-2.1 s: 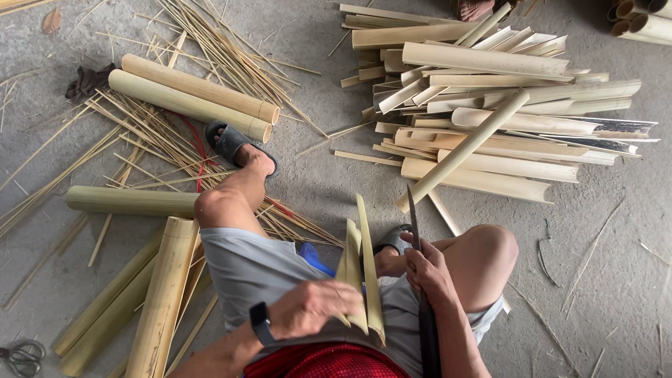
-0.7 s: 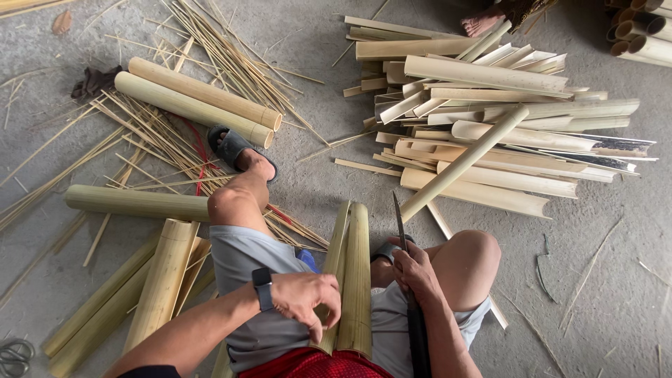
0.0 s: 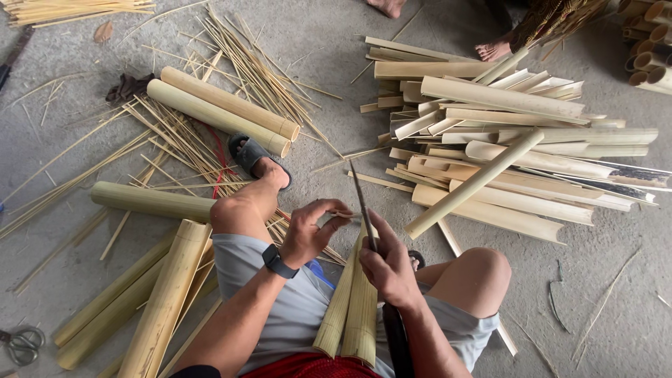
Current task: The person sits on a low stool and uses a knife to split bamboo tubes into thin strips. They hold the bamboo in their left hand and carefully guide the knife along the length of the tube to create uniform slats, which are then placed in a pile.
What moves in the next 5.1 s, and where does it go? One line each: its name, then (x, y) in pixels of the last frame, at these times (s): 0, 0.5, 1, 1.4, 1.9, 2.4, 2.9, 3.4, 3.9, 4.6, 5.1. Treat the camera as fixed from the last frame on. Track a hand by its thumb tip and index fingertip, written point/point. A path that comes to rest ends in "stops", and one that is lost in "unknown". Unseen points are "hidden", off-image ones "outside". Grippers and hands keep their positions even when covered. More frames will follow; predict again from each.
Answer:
long knife with black handle: (381, 275) (365, 276) (364, 274) (367, 277) (360, 276) (359, 273) (363, 273) (362, 274) (363, 273) (369, 273) (390, 266)
narrow green bamboo slat: (344, 215) (347, 223) (346, 225) (356, 222) (345, 224) (345, 223) (352, 220) (350, 223) (351, 223) (357, 214) (359, 207)
left hand: (348, 221)/(346, 208) (340, 226)/(346, 221) (340, 231)/(345, 227) (345, 228)/(344, 222) (337, 230)/(342, 224) (337, 229)/(342, 223) (335, 226)/(337, 221) (340, 232)/(341, 227) (340, 231)/(344, 226) (347, 219)/(346, 214) (349, 208)/(346, 196)
right hand: (363, 254)/(368, 209) (352, 256)/(357, 211) (355, 266)/(359, 218) (355, 251)/(361, 215) (351, 262)/(363, 209) (348, 260)/(359, 209) (351, 248)/(361, 211) (352, 263)/(371, 209) (350, 262)/(369, 210) (353, 241)/(370, 202) (372, 239)/(370, 200)

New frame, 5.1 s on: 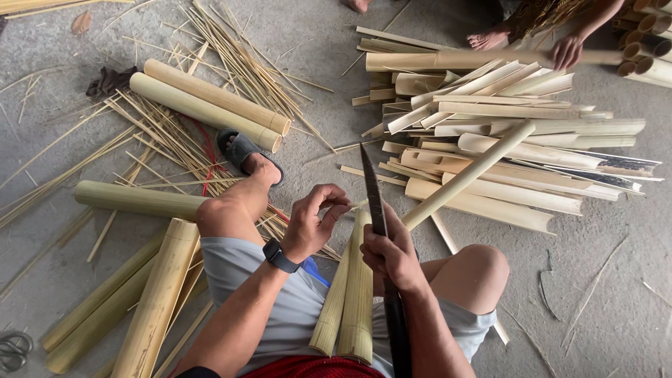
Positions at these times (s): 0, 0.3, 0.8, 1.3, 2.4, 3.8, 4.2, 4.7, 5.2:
long knife with black handle: (387, 265) (393, 262) (565, 201) (448, 290) (371, 274) (370, 274) (369, 272) (368, 272) (365, 277)
narrow green bamboo slat: (355, 206) (363, 214) (509, 154) (486, 191) stops
wide curved bamboo slat: (358, 286) (358, 286) (367, 289) (367, 279) (340, 218) (336, 217) (336, 216) stops
left hand: (345, 206)/(342, 194) (352, 216)/(349, 204) (340, 333)/(371, 340) (339, 345)/(376, 345) (341, 227)/(345, 216) (340, 225)/(343, 214) (341, 223)/(342, 211) (340, 221)/(343, 212) (336, 216)/(333, 210)
right hand: (369, 237)/(366, 198) (373, 220)/(365, 205) (607, 137)/(586, 145) (442, 244)/(427, 226) (351, 248)/(352, 208) (351, 248)/(351, 210) (348, 248)/(351, 204) (349, 252)/(352, 202) (348, 239)/(358, 199)

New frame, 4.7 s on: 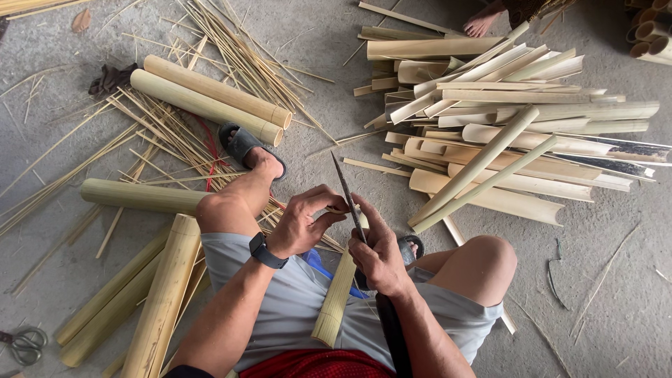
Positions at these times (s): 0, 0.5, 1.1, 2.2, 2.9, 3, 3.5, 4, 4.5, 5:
long knife with black handle: (372, 267) (369, 271) (364, 275) (360, 266) (401, 279) (402, 280) (405, 262) (382, 265) (371, 268) (369, 269)
wide curved bamboo slat: (337, 209) (340, 206) (329, 207) (308, 201) (328, 243) (325, 252) (320, 275) stops
thin green bamboo strip: hidden hidden hidden hidden (349, 250) (349, 261) (347, 228) (355, 212) (349, 215) (349, 215)
left hand: (342, 215)/(346, 206) (339, 211)/(335, 204) (342, 205)/(339, 201) (285, 207)/(271, 208) (328, 294)/(329, 287) (329, 315)/(331, 311) (350, 231)/(351, 224) (355, 214)/(354, 208) (349, 217)/(354, 208) (347, 218)/(349, 210)
right hand: (353, 246)/(355, 196) (352, 234)/(361, 193) (342, 228)/(354, 209) (342, 223)/(335, 203) (392, 224)/(398, 214) (394, 224)/(399, 212) (393, 213)/(389, 191) (362, 241)/(370, 200) (355, 246)/(363, 202) (353, 247)/(360, 204)

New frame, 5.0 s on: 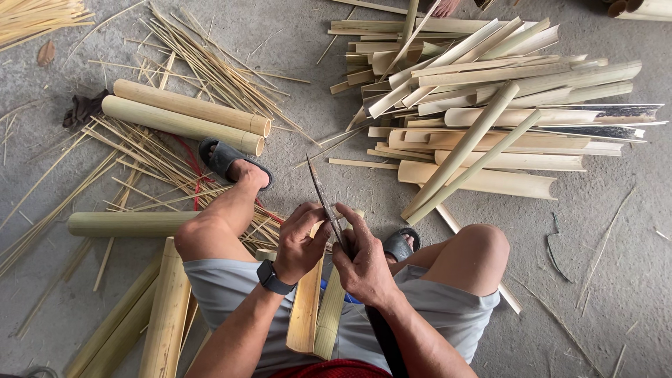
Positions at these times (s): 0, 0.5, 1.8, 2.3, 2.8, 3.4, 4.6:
long knife with black handle: (356, 271) (363, 266) (422, 257) (421, 254) (478, 184) (445, 258) (433, 274)
green bamboo slat: (334, 290) (334, 290) (334, 290) (334, 290) (334, 290) (334, 290) (335, 252)
thin green bamboo strip: (330, 218) (332, 213) (463, 164) (357, 101) (272, 128) hidden hidden
thin pale bamboo strip: hidden hidden hidden (418, 215) (473, 106) (436, 121) (436, 121)
left hand: (329, 222)/(329, 214) (333, 220)/(330, 209) (337, 230)/(328, 231) (317, 225)/(326, 220) (277, 218)/(279, 237) (286, 154)/(268, 131) (332, 266)/(325, 247)
right hand: (337, 250)/(339, 206) (344, 246)/(344, 208) (399, 214)/(403, 211) (411, 201)/(401, 202) (484, 116)/(474, 125) (432, 226)/(417, 216) (413, 220)/(404, 216)

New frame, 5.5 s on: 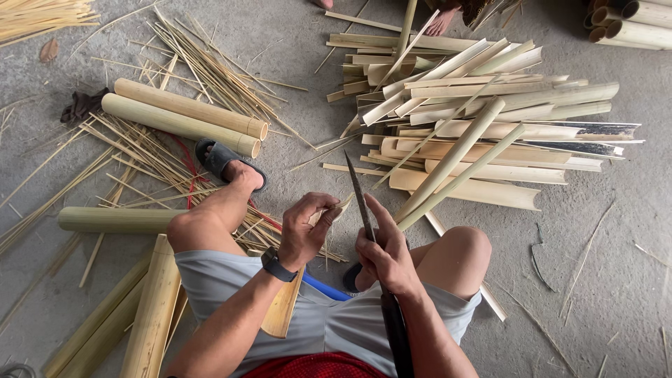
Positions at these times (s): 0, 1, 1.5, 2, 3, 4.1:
green bamboo slat: (338, 210) (339, 217) (341, 214) (357, 205) (341, 216) (354, 210)
left hand: (338, 211)/(335, 203) (342, 219)/(344, 213) (334, 219)/(343, 211) (344, 210)/(345, 205) (343, 217)/(350, 209) (341, 214)/(343, 207)
right hand: (361, 242)/(369, 196) (351, 243)/(366, 193) (350, 239)/(368, 189) (356, 229)/(383, 190) (357, 241)/(365, 190) (352, 238)/(363, 198)

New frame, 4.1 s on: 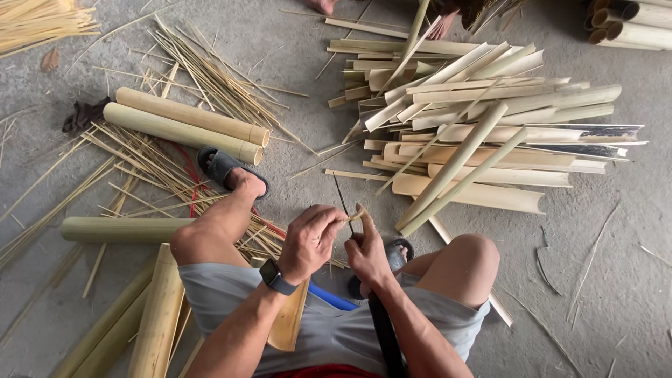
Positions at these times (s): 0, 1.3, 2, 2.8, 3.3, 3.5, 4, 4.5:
long knife with black handle: (366, 275) (376, 278) (374, 277) (372, 275) (374, 275) (374, 275) (372, 277) (376, 298)
green bamboo slat: (353, 217) (347, 227) (348, 228) (336, 225) (339, 225) (338, 225) (340, 227) (344, 222)
left hand: (340, 223)/(343, 216) (346, 233)/(352, 227) (347, 233)/(355, 227) (337, 226)/(342, 218) (340, 228)/(345, 221) (339, 227)/(346, 222) (338, 230)/(350, 225) (351, 233)/(349, 217)
right hand: (351, 245)/(362, 206) (359, 260)/(361, 215) (359, 261)/(362, 217) (358, 258)/(362, 212) (360, 259)/(362, 211) (360, 260)/(361, 211) (358, 262)/(359, 214) (350, 241)/(348, 220)

